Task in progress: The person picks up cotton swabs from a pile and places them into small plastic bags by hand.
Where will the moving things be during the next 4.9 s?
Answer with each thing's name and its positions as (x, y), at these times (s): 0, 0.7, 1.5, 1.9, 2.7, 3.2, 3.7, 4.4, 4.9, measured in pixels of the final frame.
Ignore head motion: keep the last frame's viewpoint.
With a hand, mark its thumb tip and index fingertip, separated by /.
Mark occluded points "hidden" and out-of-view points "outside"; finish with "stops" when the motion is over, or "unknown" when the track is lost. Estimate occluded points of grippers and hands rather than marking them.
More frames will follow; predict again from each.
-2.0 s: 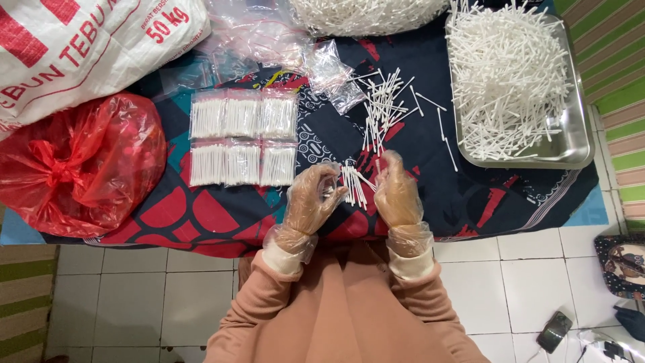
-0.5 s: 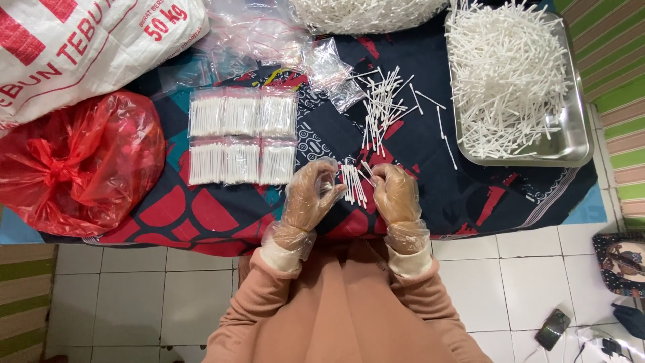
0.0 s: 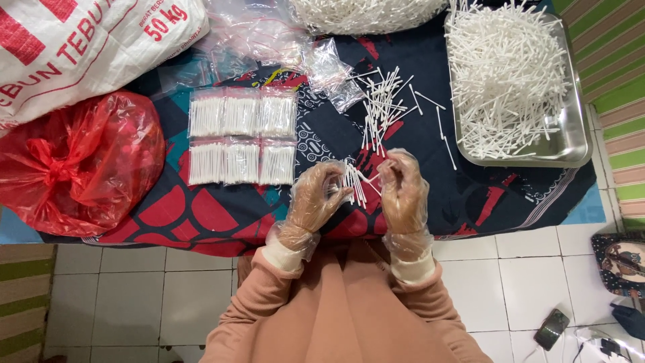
small clear plastic zip bag: (333, 185) (325, 183) (334, 188) (336, 190) (317, 183) (323, 184) (341, 193) (315, 184) (317, 185)
left hand: (357, 186)/(343, 171) (347, 186)/(337, 173) (356, 191)/(343, 177) (352, 193)/(346, 176) (342, 183)/(328, 171) (347, 182)/(334, 171) (364, 196)/(356, 180) (338, 186)/(323, 172) (340, 186)/(325, 174)
right hand: (387, 166)/(387, 155) (366, 172)/(363, 166) (373, 176)/(384, 173) (345, 185)/(350, 180) (350, 181)/(358, 176) (368, 174)/(375, 152) (351, 192)/(363, 190) (349, 189)/(356, 183) (363, 178)/(360, 176)

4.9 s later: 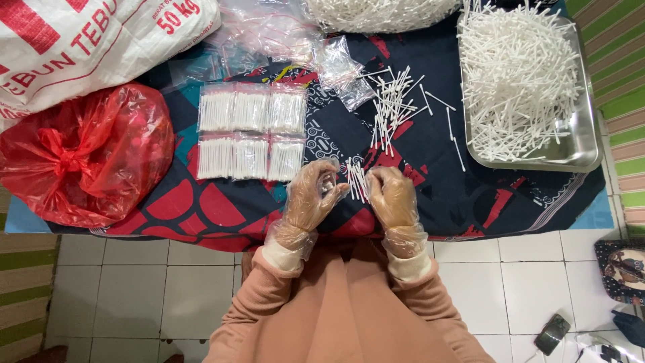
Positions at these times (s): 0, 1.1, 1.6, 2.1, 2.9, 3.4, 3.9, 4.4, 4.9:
small clear plastic zip bag: (326, 182) (326, 179) (330, 181) (339, 184) (348, 191) (341, 186) (329, 182) (337, 185) (334, 184)
white cotton swab: hidden hidden (365, 167) (374, 167) (364, 192) hidden hidden hidden hidden
left hand: (349, 183)/(335, 170) (349, 183)/(336, 170) (354, 183)/(341, 170) (363, 185)/(351, 171) (368, 194)/(361, 175) (363, 188)/(354, 172) (353, 183)/(341, 171) (358, 184)/(347, 172) (348, 186)/(343, 170)
right hand: (371, 176)/(368, 173) (361, 183)/(372, 178) (372, 178)/(374, 176) (384, 179)/(383, 149) (351, 188)/(362, 185) (361, 179)/(358, 171) (375, 178)/(377, 175) (359, 182)/(370, 180) (347, 181)/(345, 176)

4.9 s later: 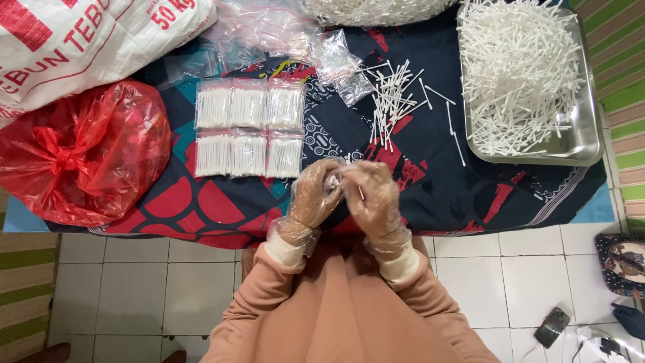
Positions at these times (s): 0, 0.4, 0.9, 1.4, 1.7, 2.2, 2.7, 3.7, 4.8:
small clear plastic zip bag: (332, 180) (324, 179) (337, 183) (343, 187) (343, 186) (325, 181) (326, 181) (341, 189) (327, 181)
white cotton swab: hidden (360, 170) (373, 163) (357, 188) (350, 191) hidden hidden hidden hidden
white cotton swab: hidden hidden hidden hidden hidden (365, 172) (366, 172) (347, 188) hidden
left hand: (346, 182)/(341, 166) (347, 179)/(335, 168) (358, 184)/(348, 172) (366, 187)/(354, 171) (366, 189)/(356, 173) (347, 180)/(337, 168) (350, 181)/(339, 171) (359, 189)/(353, 173) (351, 182)/(340, 170)
right hand: (345, 177)/(342, 172) (365, 180)/(368, 177) (376, 170)/(375, 163) (365, 177)/(372, 180) (360, 187)/(363, 188) (362, 177)/(367, 168) (361, 180)/(369, 170) (346, 188)/(355, 187) (367, 175)/(368, 171)

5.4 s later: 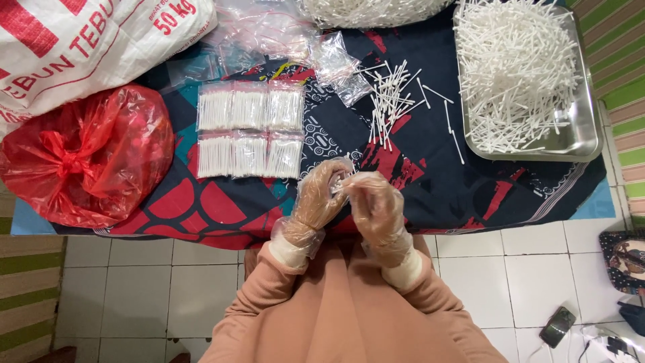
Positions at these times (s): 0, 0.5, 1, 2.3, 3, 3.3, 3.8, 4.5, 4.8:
left hand: (360, 185)/(351, 166) (350, 181)/(345, 167) (360, 187)/(352, 172) (346, 181)/(343, 183) (350, 179)/(345, 180) (348, 186)/(340, 186) (353, 194)/(350, 190) (350, 195)/(348, 193) (351, 197)/(355, 188)
right hand: (344, 184)/(348, 183) (341, 186)/(327, 184) (349, 182)/(347, 179) (347, 185)/(351, 191) (343, 186)/(352, 188) (343, 186)/(350, 170) (348, 187)/(353, 170) (356, 183)/(360, 179) (352, 185)/(356, 180)

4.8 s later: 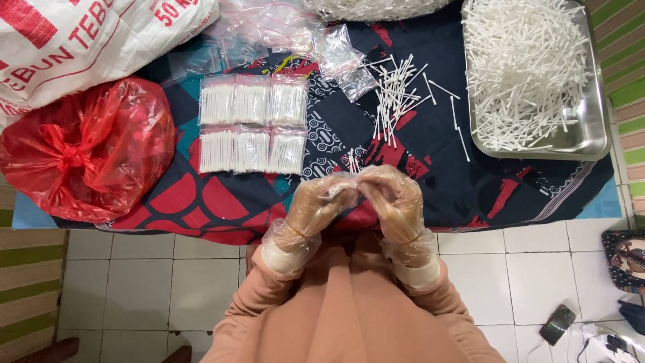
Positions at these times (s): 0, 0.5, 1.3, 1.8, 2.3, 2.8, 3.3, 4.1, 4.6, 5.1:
small clear plastic zip bag: (342, 188) (321, 177) (331, 186) (333, 190) (339, 194) (325, 187) (319, 182) (334, 189) (332, 189) (319, 183)
white cotton swab: hidden hidden (354, 164) (391, 144) (353, 184) hidden hidden hidden hidden hidden
white cotton swab: hidden hidden hidden hidden hidden hidden (351, 163) (340, 189) hidden hidden
left hand: (355, 194)/(358, 185) (333, 177)/(337, 167) (340, 182)/(344, 165) (349, 188)/(349, 183) (351, 193)/(351, 190) (342, 182)/(341, 179) (332, 178)/(332, 173) (347, 184)/(354, 178) (342, 188)/(348, 183) (334, 182)/(339, 172)
right hand: (356, 182)/(360, 177) (357, 174)/(365, 164) (358, 173)/(363, 171) (385, 156)/(394, 141) (360, 179)/(366, 178) (356, 173)/(349, 166) (356, 171)/(359, 170) (346, 182)/(350, 179) (331, 190)/(334, 190) (350, 165)/(351, 166)

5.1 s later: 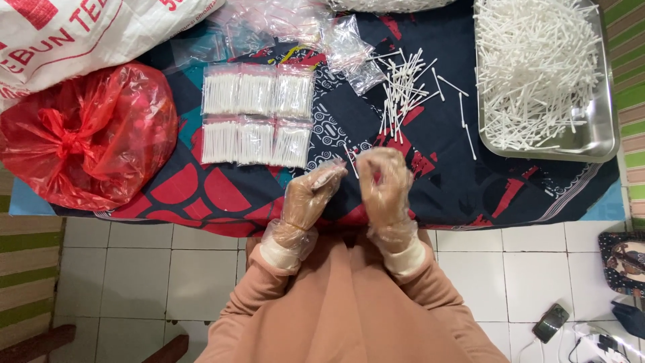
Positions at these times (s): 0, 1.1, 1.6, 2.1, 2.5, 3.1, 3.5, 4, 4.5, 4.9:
small clear plastic zip bag: (326, 176) (339, 186) (334, 182) (318, 176) (319, 175) (344, 186) (343, 186) (338, 185) (346, 199) (350, 208)
white cotton swab: (351, 161) (351, 161) (351, 161) (347, 154) (354, 145) (359, 178) (355, 180) hidden hidden hidden
left hand: (340, 176)/(346, 166) (354, 185)/(353, 184) (347, 178)/(347, 174) (335, 171)/(334, 166) (334, 169)/(336, 167) (354, 187)/(361, 184) (351, 185)/(357, 183) (349, 182)/(355, 176) (351, 198)/(357, 193) (352, 203)/(362, 200)
right hand: (358, 160)/(359, 161) (363, 171)/(370, 168) (339, 180)/(339, 175) (348, 163)/(354, 156) (359, 156)/(363, 149) (371, 168)/(383, 166) (362, 170)/(367, 171) (345, 185)/(343, 180) (356, 189)/(351, 190) (358, 192)/(346, 190)

